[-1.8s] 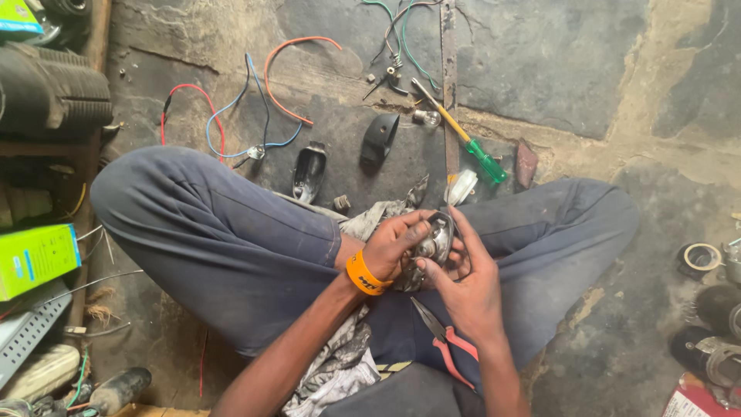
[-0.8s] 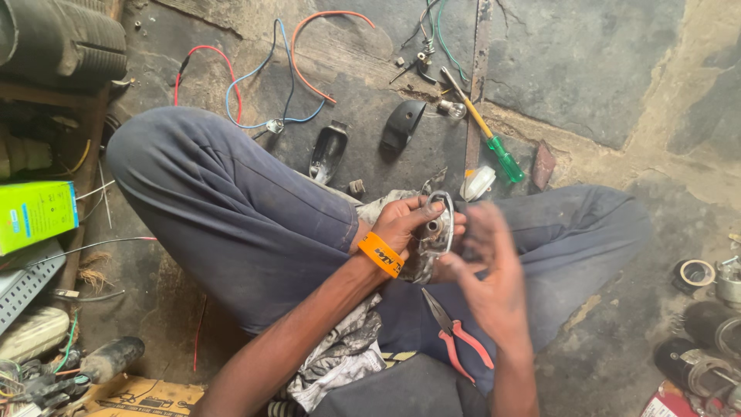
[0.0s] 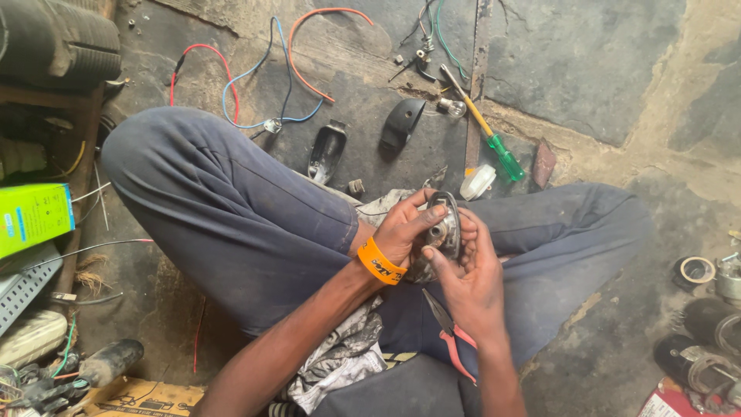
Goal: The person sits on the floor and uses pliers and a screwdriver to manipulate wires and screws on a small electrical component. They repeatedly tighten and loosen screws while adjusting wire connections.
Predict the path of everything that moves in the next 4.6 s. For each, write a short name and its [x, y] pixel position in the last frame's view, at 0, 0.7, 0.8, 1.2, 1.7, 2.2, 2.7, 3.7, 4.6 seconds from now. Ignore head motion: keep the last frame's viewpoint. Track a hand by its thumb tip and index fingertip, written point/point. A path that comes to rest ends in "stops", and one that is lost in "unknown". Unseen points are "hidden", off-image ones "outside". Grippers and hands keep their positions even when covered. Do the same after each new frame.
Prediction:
chrome lamp reflector housing: [441, 231] [428, 225] [430, 222] [436, 211] [454, 226] [460, 226] [458, 219] [463, 222] [459, 230]
pink-handled needle-nose pliers: [449, 330] [451, 329] [452, 329] [474, 331] [513, 287] [511, 290] [511, 293] [488, 290] [485, 293]
small metal bulb socket: [437, 233] [428, 217] [435, 211] [446, 208] [459, 235] hidden hidden hidden hidden
left hand: [441, 209]/[453, 202] [441, 193]/[441, 201] [439, 191]/[442, 195] [442, 187]/[457, 193] [455, 203]/[475, 209] [471, 254]/[481, 237] [464, 228]/[471, 233] [466, 222]/[477, 231] [472, 231]/[476, 243]
right hand: [428, 251]/[452, 205] [457, 360]/[473, 327] [467, 357]/[471, 328] [468, 352]/[477, 360] [513, 304]/[513, 265] [512, 306]/[512, 261] [511, 310]/[511, 267] [477, 312]/[479, 272] [474, 302]/[479, 282]

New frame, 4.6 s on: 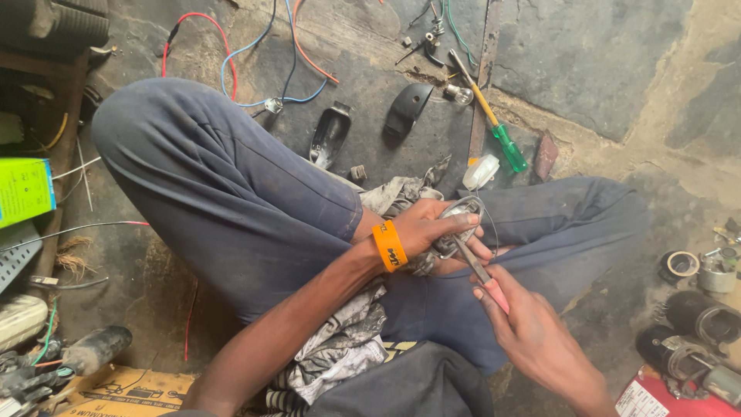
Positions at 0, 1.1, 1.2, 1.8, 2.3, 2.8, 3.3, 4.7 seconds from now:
chrome lamp reflector housing: [460, 219] [464, 220] [464, 220] [463, 225] [464, 221] [468, 222] [469, 221] [439, 190]
pink-handled needle-nose pliers: [487, 281] [488, 291] [489, 292] [489, 295] [487, 290] [491, 291] [493, 291] [453, 336]
left hand: [473, 220]/[476, 233] [480, 226]/[479, 237] [481, 228]/[482, 237] [476, 223]/[481, 237] [481, 224]/[482, 234] [485, 230]/[487, 236] [486, 232]/[484, 234] [457, 187]/[454, 192]
right hand: [474, 291]/[478, 272] [484, 307]/[479, 285] [481, 306]/[476, 287] [466, 314]/[484, 310] [481, 304]/[475, 292] [480, 307]/[485, 290] [488, 307]/[486, 301] [518, 188]/[525, 177]

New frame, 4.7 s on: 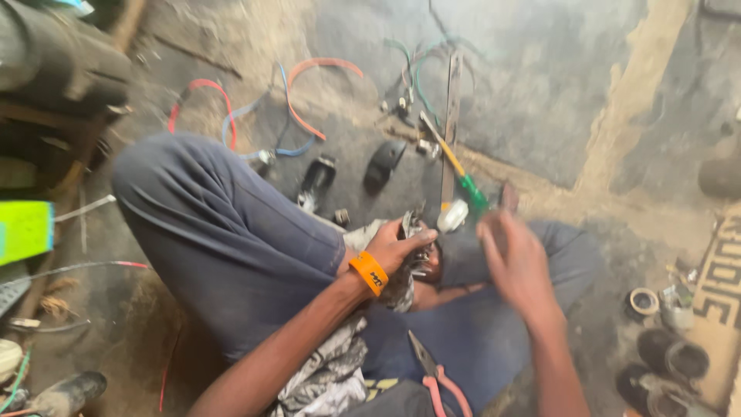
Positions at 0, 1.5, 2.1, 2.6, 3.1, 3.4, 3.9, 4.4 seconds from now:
chrome lamp reflector housing: [416, 235] [425, 229] [439, 273] [438, 287] [448, 286] [449, 286] [444, 261] [442, 261]
green and yellow screwdriver: [460, 171] [518, 325] [547, 313] [518, 274] [553, 333] [561, 353] [549, 325] [549, 325]
small metal bulb socket: hidden hidden [444, 282] [442, 285] [453, 296] [454, 296] [447, 274] [446, 274]
left hand: [432, 232]/[430, 237] [444, 236]/[454, 232] [451, 257]/[452, 273] [448, 262]/[451, 282] [460, 273]/[458, 288] [463, 275]/[460, 290] [457, 254]/[453, 268] [455, 251]/[452, 266]
right hand: [485, 232]/[491, 222] [531, 349]/[528, 322] [664, 305]/[651, 318] [634, 238]/[597, 262] [612, 378]/[601, 339] [622, 384]/[599, 355] [599, 361]/[585, 333] [597, 353]/[591, 329]

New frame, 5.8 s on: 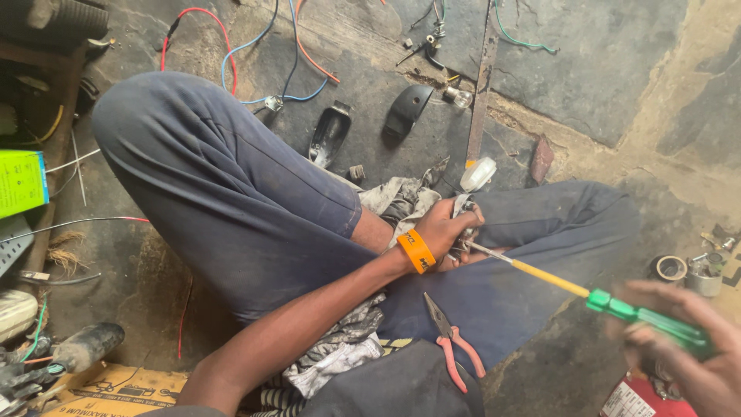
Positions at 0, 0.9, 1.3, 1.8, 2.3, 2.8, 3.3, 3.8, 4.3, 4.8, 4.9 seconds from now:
green and yellow screwdriver: [585, 293] [592, 292] [587, 299] [594, 291] [588, 290] [589, 279] [590, 278] [582, 285] [584, 272] [581, 269] [622, 255]
left hand: [479, 218]/[479, 222] [479, 220]/[479, 226] [483, 219]/[482, 225] [480, 221]/[479, 225] [481, 215]/[482, 219] [479, 213]/[479, 217] [481, 215]/[480, 220] [478, 208]/[479, 211] [478, 206]/[474, 214] [479, 208]/[472, 217] [483, 202]/[479, 207]
right hand: [634, 331]/[634, 289] [637, 345]/[645, 288] [646, 335]/[655, 295] [640, 337]/[652, 281] [655, 298]/[653, 280] [651, 315]/[646, 267] [650, 313]/[657, 286] [646, 299]/[633, 283] [629, 298]/[635, 274] [670, 277]/[659, 269] [700, 264]/[682, 266]

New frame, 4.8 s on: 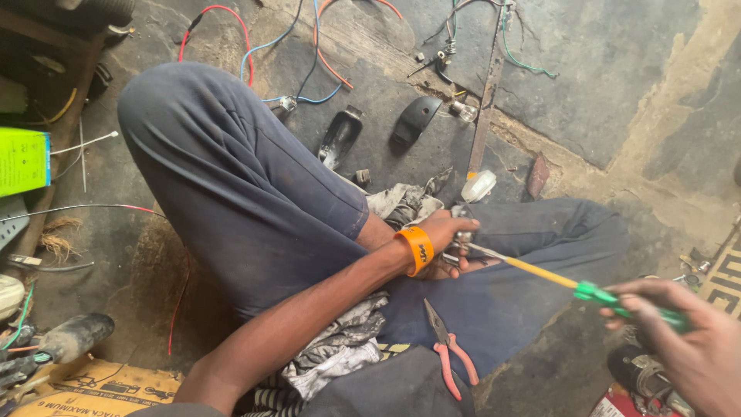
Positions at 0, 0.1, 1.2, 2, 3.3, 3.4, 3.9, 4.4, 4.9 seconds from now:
chrome lamp reflector housing: [461, 225] [465, 218] [436, 158] [416, 130] [447, 161] [446, 162] [451, 162] [442, 162] [444, 158]
green and yellow screwdriver: [572, 284] [610, 271] [474, 103] stops
small metal bulb socket: hidden hidden hidden hidden [444, 170] [443, 170] [450, 171] [478, 165] [477, 168]
thin brown wire piece: hidden hidden [447, 135] [443, 145] [487, 117] stops
left hand: [476, 221]/[468, 229] [481, 215]/[476, 220] [442, 153]/[441, 151] [421, 119]/[421, 127] [440, 146]/[454, 146] [439, 146]/[453, 148] [444, 153]/[452, 157] [439, 144]/[445, 147] [445, 158]/[444, 142]
right hand: [654, 295]/[642, 287] [681, 283]/[664, 285] [447, 187]/[446, 178] [486, 174]/[479, 163] [497, 163]/[495, 152] [476, 168]/[473, 155] [460, 176]/[460, 162] [493, 168]/[484, 156] [493, 168]/[484, 157]

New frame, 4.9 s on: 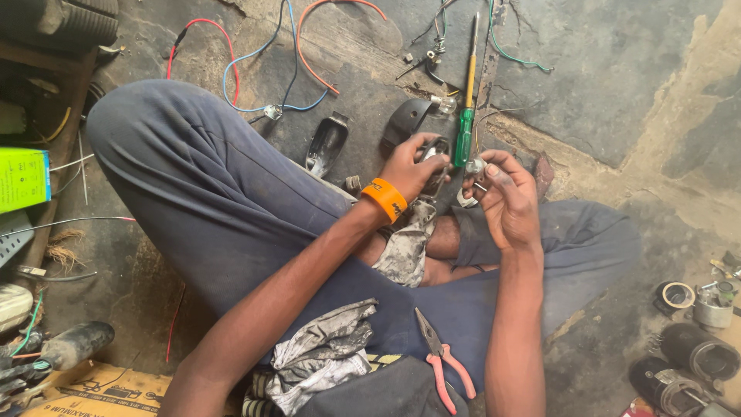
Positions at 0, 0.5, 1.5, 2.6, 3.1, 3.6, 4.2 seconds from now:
pink-handled needle-nose pliers: [439, 352] [439, 352] [489, 331] [450, 171] [448, 171] [429, 182] [429, 179]
small metal bulb socket: [476, 169] [460, 171] [443, 151] [428, 132] [429, 133] [420, 142] [419, 140]
left hand: [445, 160]/[444, 143] [450, 158]/[441, 144] [442, 151]/[438, 143] [435, 141]/[432, 124] [433, 126]/[430, 132] [413, 121]/[415, 146] [416, 117]/[416, 138]
right hand: [492, 169]/[483, 158] [458, 182]/[468, 156] [497, 337]/[469, 330] [436, 178]/[436, 166] [416, 186]/[432, 170] [405, 195]/[419, 196] [416, 186]/[417, 191]

